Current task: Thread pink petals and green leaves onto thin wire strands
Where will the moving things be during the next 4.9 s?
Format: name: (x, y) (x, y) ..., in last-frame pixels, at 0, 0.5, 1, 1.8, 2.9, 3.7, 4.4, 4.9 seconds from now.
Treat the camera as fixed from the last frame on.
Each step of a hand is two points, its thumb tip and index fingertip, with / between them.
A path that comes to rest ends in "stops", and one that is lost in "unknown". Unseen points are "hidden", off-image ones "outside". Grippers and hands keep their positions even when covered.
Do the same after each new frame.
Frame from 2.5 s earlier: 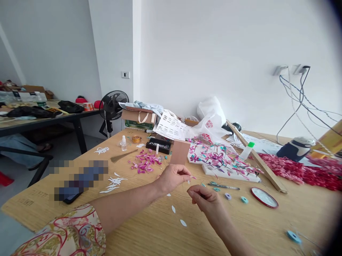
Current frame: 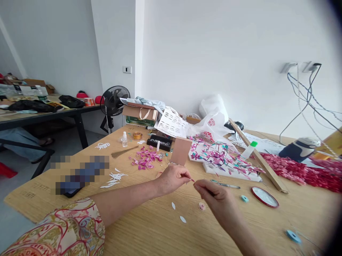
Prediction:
pink thread-wrapped petal on thin wire: (192, 180) (190, 180) (194, 188) (191, 187) (183, 164) (171, 146) (169, 147) (152, 129)
left hand: (191, 180)/(192, 183) (193, 178)/(191, 178) (195, 189)/(196, 190) (190, 186)/(192, 190) (183, 162)/(182, 162) (169, 146)/(169, 145) (167, 144)/(166, 143) (150, 128)/(152, 125)
right hand: (196, 185)/(194, 192) (189, 184)/(189, 190) (197, 177)/(198, 185) (196, 182)/(195, 189) (191, 195)/(193, 201) (209, 196)/(205, 201) (222, 203)/(216, 206) (229, 205)/(224, 210)

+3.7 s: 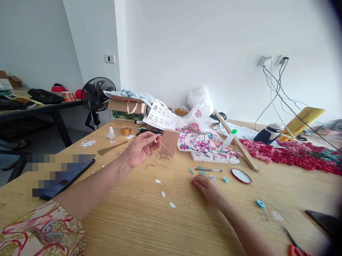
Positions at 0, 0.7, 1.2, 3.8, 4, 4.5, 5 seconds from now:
pink thread-wrapped petal on thin wire: (158, 139) (156, 139) (138, 122) (87, 92) (114, 109) (176, 149) (176, 155)
left hand: (156, 138)/(156, 137) (154, 136)/(153, 135) (135, 121)/(137, 118) (71, 97)/(84, 90) (112, 109)/(116, 107) (177, 145)/(175, 146) (177, 151)/(176, 154)
right hand: (196, 181)/(192, 186) (206, 186)/(201, 190) (213, 187)/(209, 192) (240, 188)/(238, 192) (240, 181)/(237, 182) (181, 159)/(180, 147) (177, 157)/(177, 158)

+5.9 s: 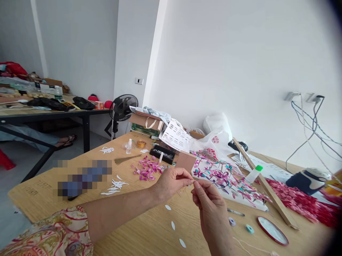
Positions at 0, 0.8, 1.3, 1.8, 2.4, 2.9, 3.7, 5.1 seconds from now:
pink thread-wrapped petal on thin wire: (193, 181) (191, 182) (189, 183) (195, 196) (193, 207) (190, 188) (191, 189) (176, 170)
left hand: (196, 182)/(194, 184) (191, 182)/(192, 185) (186, 182)/(187, 186) (195, 195)/(192, 195) (191, 204)/(192, 209) (190, 187)/(189, 190) (192, 190)/(190, 194) (177, 168)/(175, 169)
right hand: (195, 183)/(194, 186) (192, 183)/(191, 186) (184, 188)/(182, 192) (198, 191)/(198, 197) (201, 195)/(201, 203) (185, 203)/(188, 213) (190, 205)/(190, 216) (233, 232)/(227, 218)

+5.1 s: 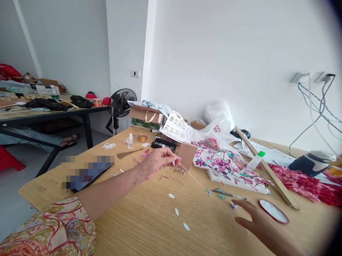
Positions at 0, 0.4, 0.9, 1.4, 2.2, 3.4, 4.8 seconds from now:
pink thread-wrapped petal on thin wire: (177, 160) (188, 175) (188, 176) (195, 186) (195, 180) (205, 199) (193, 178)
left hand: (178, 158)/(176, 159) (192, 172)/(188, 173) (186, 176)/(187, 179) (198, 184)/(195, 185) (199, 180)/(195, 181) (205, 201)/(203, 201) (193, 176)/(192, 178)
right hand: (235, 215)/(230, 203) (202, 184)/(199, 173) (186, 186)/(182, 190) (197, 182)/(195, 188) (197, 187)/(195, 194) (205, 190)/(207, 200) (190, 181)/(191, 183)

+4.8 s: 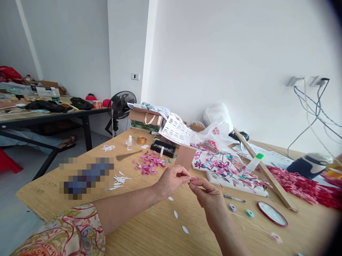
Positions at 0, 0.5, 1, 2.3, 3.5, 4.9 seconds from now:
pink thread-wrapped petal on thin wire: (191, 180) (191, 178) (192, 179) (187, 179) (195, 198) (193, 183)
left hand: (192, 178)/(191, 180) (190, 177)/(190, 180) (190, 180)/(192, 179) (186, 178)/(186, 182) (193, 197)/(192, 198) (194, 183)/(192, 185)
right hand: (189, 182)/(190, 185) (193, 179)/(192, 181) (193, 179)/(193, 184) (188, 181)/(188, 186) (199, 186)/(198, 194) (195, 185)/(194, 192)

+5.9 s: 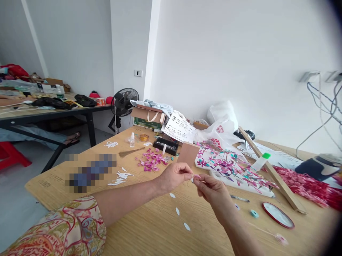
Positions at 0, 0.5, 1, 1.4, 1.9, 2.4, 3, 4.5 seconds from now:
pink thread-wrapped petal on thin wire: (194, 178) (193, 175) (193, 177) (192, 177) (189, 178) (196, 195) (197, 194) (196, 190)
left hand: (196, 176)/(193, 178) (192, 175)/(191, 178) (192, 177)/(191, 178) (191, 178)/(191, 180) (188, 177)/(187, 182) (194, 194)/(194, 197) (195, 193)/(195, 197) (193, 190)/(192, 191)
right hand: (193, 177)/(191, 182) (194, 175)/(193, 178) (195, 176)/(195, 180) (194, 177)/(194, 182) (187, 182)/(185, 186) (196, 183)/(197, 190) (200, 182)/(198, 189) (198, 190)/(198, 197)

